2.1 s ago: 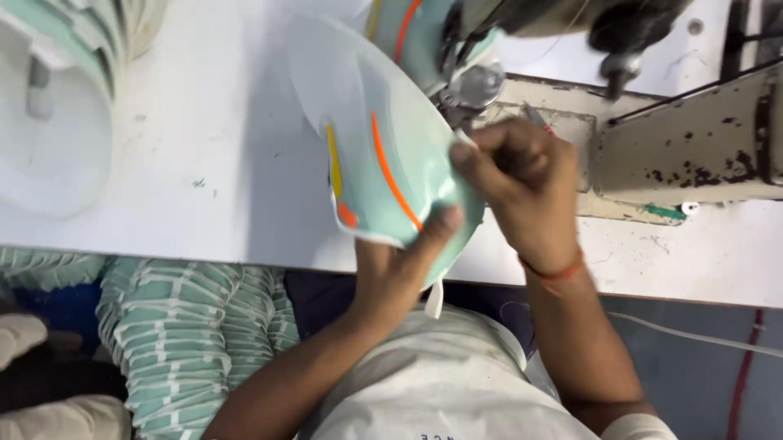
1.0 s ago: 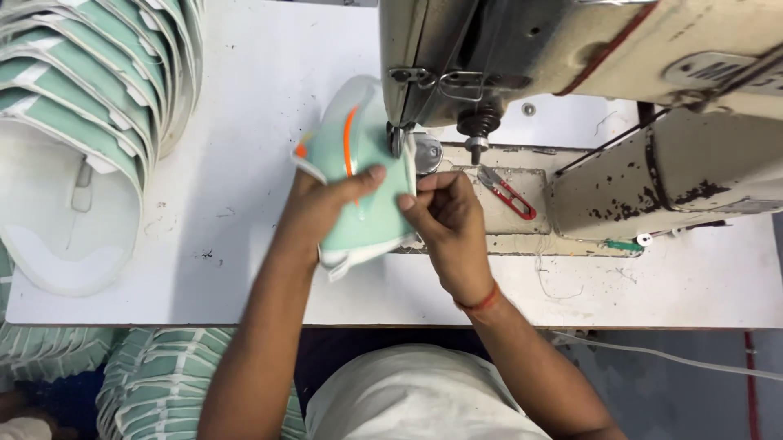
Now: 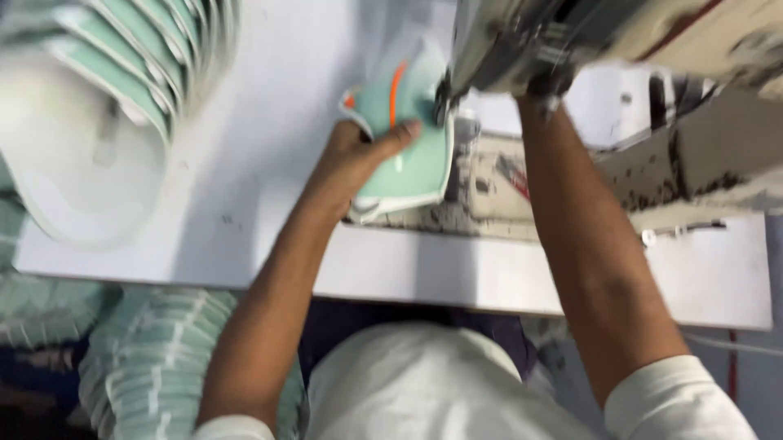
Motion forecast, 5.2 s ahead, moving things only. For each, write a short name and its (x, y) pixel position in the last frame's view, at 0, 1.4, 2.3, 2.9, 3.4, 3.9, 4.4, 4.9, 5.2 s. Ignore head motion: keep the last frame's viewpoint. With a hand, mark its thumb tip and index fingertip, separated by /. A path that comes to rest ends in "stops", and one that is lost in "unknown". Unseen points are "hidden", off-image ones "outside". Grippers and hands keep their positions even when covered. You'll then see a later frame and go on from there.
mint green shoe upper with orange stripe: (401, 134) (381, 171) (384, 128) (395, 115) (406, 116) (419, 95) (395, 112) stops
mint green shoe upper with orange stripe: (83, 147) (83, 147) (83, 147) (83, 147) (83, 147) (83, 147) (80, 176) (340, 241) (376, 247)
left hand: (409, 146)/(394, 136) (407, 171)/(391, 139) (391, 144)/(383, 101) (410, 110)/(381, 59) (406, 83)/(379, 43) (390, 61)/(379, 38) (56, 245)/(72, 218) (281, 281)/(270, 276) (412, 310)/(408, 265)
right hand: (489, 73)/(485, 68) (440, 160)/(427, 160) (422, 172)/(418, 170) (431, 163)/(425, 166) (703, 213)/(752, 218) (424, 250)/(420, 243) (368, 277)/(369, 271) (375, 286)/(376, 261) (426, 241)/(415, 232)

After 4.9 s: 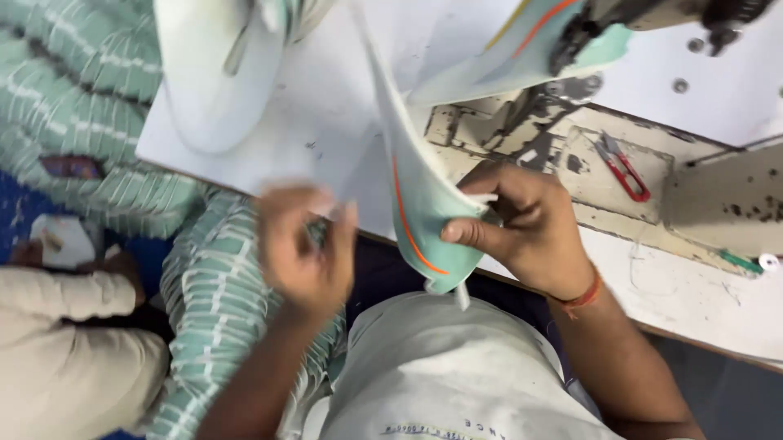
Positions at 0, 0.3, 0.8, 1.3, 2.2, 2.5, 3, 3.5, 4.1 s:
mint green shoe upper with orange stripe: (422, 183) (455, 201) (511, 133) (494, 133) (492, 111) (517, 71) (501, 85) (512, 88) (520, 84)
left hand: (357, 208)/(348, 198) (480, 274)/(482, 231) (557, 135)/(544, 95) (531, 118)/(529, 79) (517, 120)/(508, 82) (520, 125)/(490, 88) (504, 68)/(480, 81) (506, 105)/(516, 64) (522, 89)/(524, 31)
right hand: (449, 238)/(455, 212) (514, 205)/(502, 194) (581, 120)/(585, 135) (552, 154)/(570, 159) outside/(679, 8) (578, 143)/(543, 139) (532, 145)/(522, 139) (531, 143)/(517, 145) (533, 143)/(520, 148)

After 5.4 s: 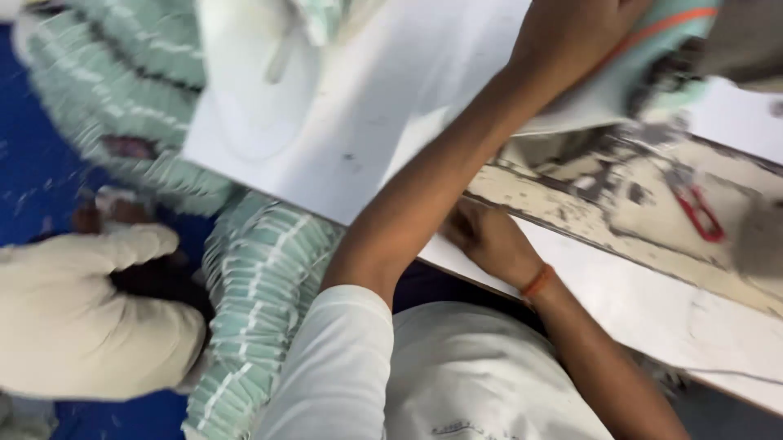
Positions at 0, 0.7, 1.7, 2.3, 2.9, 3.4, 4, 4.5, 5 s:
mint green shoe upper with orange stripe: (259, 67) (343, 181) (537, 166) (518, 147) (537, 121) (552, 108) (536, 101) (549, 116) (547, 109)
right hand: (447, 227)/(454, 218) (444, 272)/(456, 187) (617, 167)/(627, 181) (563, 200)/(581, 195) (622, 63)/(629, 30) (672, 136)/(637, 139) (550, 173)/(542, 171) (561, 181)/(545, 178) (565, 167)/(555, 174)

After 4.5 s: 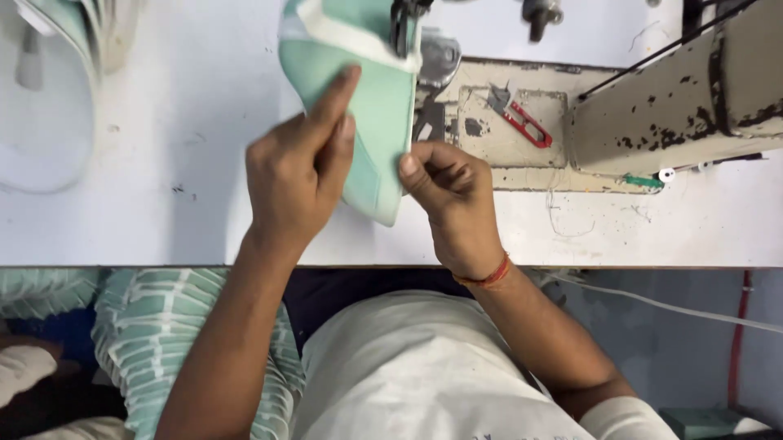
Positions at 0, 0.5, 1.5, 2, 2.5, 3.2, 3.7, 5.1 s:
mint green shoe upper with orange stripe: (361, 98) (350, 93) (379, 58) (396, 45) stops
mint green shoe upper with orange stripe: (43, 92) (43, 92) (43, 92) (94, 153) outside (347, 201) (388, 106) (386, 93)
left hand: (351, 118)/(346, 73) (353, 80)/(333, 24) outside (117, 155)/(98, 142) outside (432, 278)/(418, 218) (444, 124)/(420, 86) (443, 90)/(426, 46)
right hand: (405, 160)/(391, 160) (399, 146)/(396, 155) (712, 122)/(698, 131) (370, 243)/(376, 234) (321, 226)/(304, 163) (442, 195)/(432, 185) (461, 95)/(477, 104) unknown

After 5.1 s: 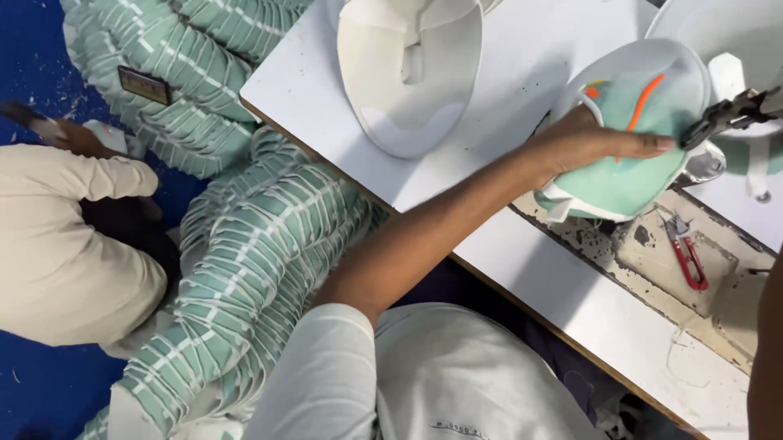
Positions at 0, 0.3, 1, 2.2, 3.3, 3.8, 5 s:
mint green shoe upper with orange stripe: (728, 67) (746, 49) (723, 141) (723, 141) (723, 141) hidden hidden
mint green shoe upper with orange stripe: (624, 134) (623, 134) (626, 130) (657, 138) (637, 143) (665, 126) (601, 109)
left hand: (665, 158)/(647, 126) (663, 162)/(635, 163) (627, 141)/(619, 118) (663, 161)/(632, 146) (672, 70)/(663, 76) (634, 149)/(624, 103) (701, 49)/(702, 34)

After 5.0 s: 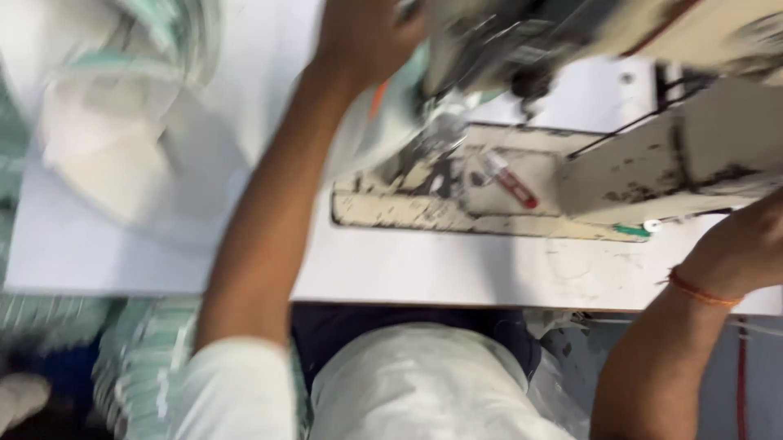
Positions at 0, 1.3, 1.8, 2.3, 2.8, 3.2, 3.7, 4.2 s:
mint green shoe upper with orange stripe: (379, 110) (420, 89) (420, 89) (406, 71) (395, 55) (387, 43) hidden hidden
mint green shoe upper with orange stripe: (141, 153) (379, 218) (409, 185) (386, 166) (384, 157) (391, 155) (413, 141) (412, 148)
left hand: (424, 13)/outside (426, 353)/(401, 314) (495, 221)/(480, 199) (435, 146)/(418, 112) (415, 148)/(404, 119) (418, 144)/(411, 119) (416, 167)/(393, 157) (412, 104)/(404, 108)
right hand: outside/(779, 186) (418, 263)/(408, 248) (492, 171)/(493, 164) (462, 176)/(485, 162) (478, 160)/(489, 145) (454, 126)/(453, 105) (469, 185)/(445, 185) (458, 176)/(449, 172)

